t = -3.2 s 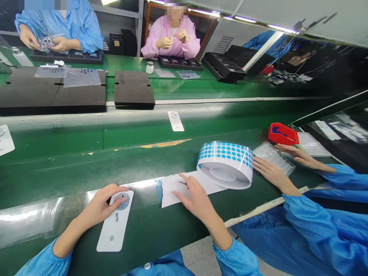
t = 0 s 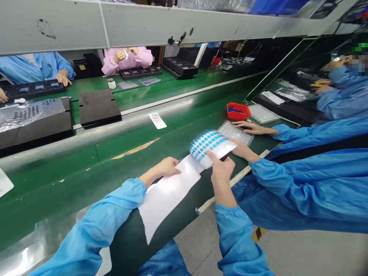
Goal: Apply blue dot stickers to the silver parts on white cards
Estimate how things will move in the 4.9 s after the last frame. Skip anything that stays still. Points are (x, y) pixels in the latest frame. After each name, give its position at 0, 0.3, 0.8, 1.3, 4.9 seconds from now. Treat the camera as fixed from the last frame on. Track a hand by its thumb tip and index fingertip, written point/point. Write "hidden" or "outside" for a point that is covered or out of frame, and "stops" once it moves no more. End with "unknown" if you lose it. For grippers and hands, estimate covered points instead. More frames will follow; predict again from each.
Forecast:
white card with silver disc: (104, 260) (104, 260) (104, 260) (104, 260) outside
black tweezers: hidden hidden (252, 164) (195, 160) (155, 188)
left hand: (181, 173)/(177, 172) (173, 181)/(166, 177) (193, 161)/(187, 160) (191, 161)/(189, 160) outside/(73, 270)
right hand: (206, 151)/(212, 150) (225, 143)/(225, 143) (236, 153)/(235, 154) (193, 159)/(188, 156) (148, 191)/(152, 190)

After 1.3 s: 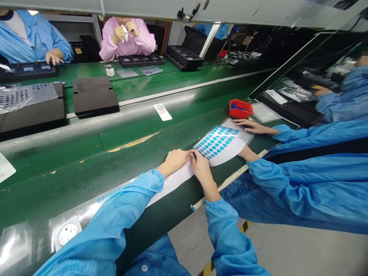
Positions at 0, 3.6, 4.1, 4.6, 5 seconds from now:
white card with silver disc: (69, 239) (80, 254) (102, 234) stops
black tweezers: (194, 156) (151, 183) (110, 186) (113, 199) (115, 201)
left hand: (190, 157)/(187, 156) outside/(62, 265) (97, 234)/(94, 210) (99, 227)/(84, 204) (92, 229)/(89, 208)
right hand: (192, 155)/(186, 152) (144, 186)/(148, 185) (103, 191)/(105, 191) (107, 205)/(107, 208) (110, 208)/(108, 212)

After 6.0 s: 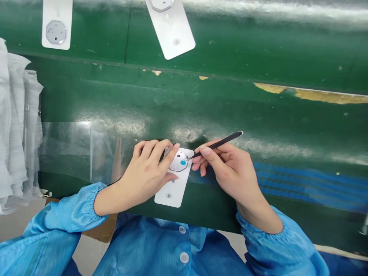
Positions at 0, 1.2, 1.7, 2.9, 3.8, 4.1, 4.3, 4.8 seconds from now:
white card with silver disc: (174, 177) (175, 177) (175, 178) (174, 180) outside outside stops
white card with silver disc: (171, 27) (171, 27) (171, 27) (171, 27) (171, 27) outside outside (172, 179)
black tweezers: (216, 145) (216, 146) (185, 186) (196, 183) hidden (251, 16) outside (270, 147)
blue dot sticker: (183, 163) (184, 161) (182, 159) (187, 156) hidden hidden hidden hidden
left hand: (174, 174)/(177, 147) (174, 172)/(182, 162) (177, 173)/(177, 149) (177, 174)/(181, 144) (175, 168)/(174, 140) (170, 167)/(170, 172) (166, 158)/(171, 158) (171, 163)/(163, 123)
right hand: (200, 147)/(196, 152) (199, 149)/(195, 153) (196, 180)/(182, 166) (193, 188)/(192, 174) outside (217, 44)/(251, 29) (223, 28)/(257, 22) (257, 153)/(232, 148)

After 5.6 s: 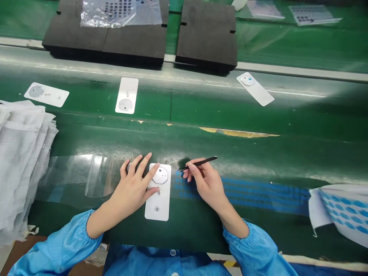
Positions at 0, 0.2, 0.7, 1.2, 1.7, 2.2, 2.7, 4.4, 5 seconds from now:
white card with silver disc: (158, 192) (158, 192) (157, 192) (158, 190) (158, 190) (158, 189) (159, 191) (173, 233) (238, 101)
black tweezers: (199, 163) (197, 164) (191, 163) (185, 163) (185, 162) (184, 163) (185, 163) (219, 275) hidden
blue dot sticker: hidden hidden (169, 175) (163, 176) (163, 176) (163, 176) hidden (155, 208) hidden
left hand: (155, 186)/(158, 166) (156, 187)/(159, 167) (157, 188)/(160, 168) (159, 189)/(160, 167) (158, 189)/(160, 168) (159, 189)/(160, 168) (159, 189)/(164, 177) (140, 174)/(144, 156) (147, 177)/(151, 161)
right hand: (190, 164)/(186, 166) (189, 164)/(186, 166) (183, 163)/(182, 167) (175, 163)/(175, 168) (175, 163)/(175, 167) (174, 163)/(174, 167) (174, 165)/(174, 168) (210, 229)/(191, 233) (190, 111)/(192, 102)

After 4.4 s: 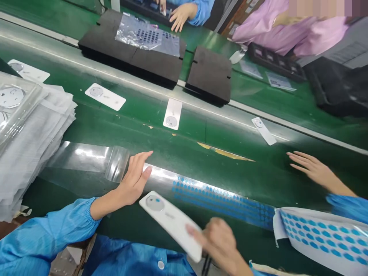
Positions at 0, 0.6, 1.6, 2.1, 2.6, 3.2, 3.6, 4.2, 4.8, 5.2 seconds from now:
white card with silver disc: (171, 225) (232, 126) stops
white card with silver disc: (173, 113) (173, 113) (158, 173) (167, 191) (165, 187) stops
black tweezers: (206, 264) hidden (200, 182) (198, 174) (196, 174) (189, 169) stops
blue dot sticker: (158, 201) hidden (236, 121) (236, 121) (236, 121) (236, 121) (236, 121) hidden hidden hidden
left hand: (149, 169)/(153, 155) (154, 173)/(157, 161) (154, 169)/(149, 149) (155, 181)/(159, 170) (155, 186)/(161, 169) (156, 188)/(161, 169) stops
right hand: (200, 227)/(186, 227) (194, 127)/(195, 120) (189, 182)/(181, 179) (189, 173)/(185, 174) (187, 174)/(184, 176) (180, 168)/(177, 173) stops

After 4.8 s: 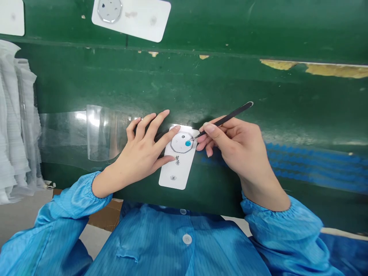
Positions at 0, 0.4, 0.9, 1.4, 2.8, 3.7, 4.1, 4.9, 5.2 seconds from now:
white card with silver disc: (179, 157) (179, 157) (179, 157) (182, 158) (177, 163) (172, 200) hidden hidden hidden
white card with silver disc: (131, 15) (131, 15) (131, 15) (131, 15) (131, 15) (131, 15) (131, 15) outside (145, 141)
black tweezers: (223, 120) (223, 121) (223, 121) (225, 120) (183, 166) (285, 112) (361, 71) outside (198, 140)
blue dot sticker: (188, 143) (188, 143) (188, 144) (190, 144) (186, 142) (166, 165) hidden hidden hidden
left hand: (171, 156)/(177, 130) (172, 156)/(177, 130) (172, 157)/(178, 130) (172, 156)/(179, 129) (173, 156)/(179, 133) (154, 139)/(161, 114) (151, 137)/(164, 121) (156, 140)/(158, 115) (139, 127)/(115, 94)
right hand: (202, 124)/(201, 131) (203, 124)/(201, 131) (203, 125)/(202, 132) (204, 124)/(201, 131) (198, 164)/(184, 143) (190, 219)/(175, 215) outside outside/(228, 3) (176, 147)/(183, 136)

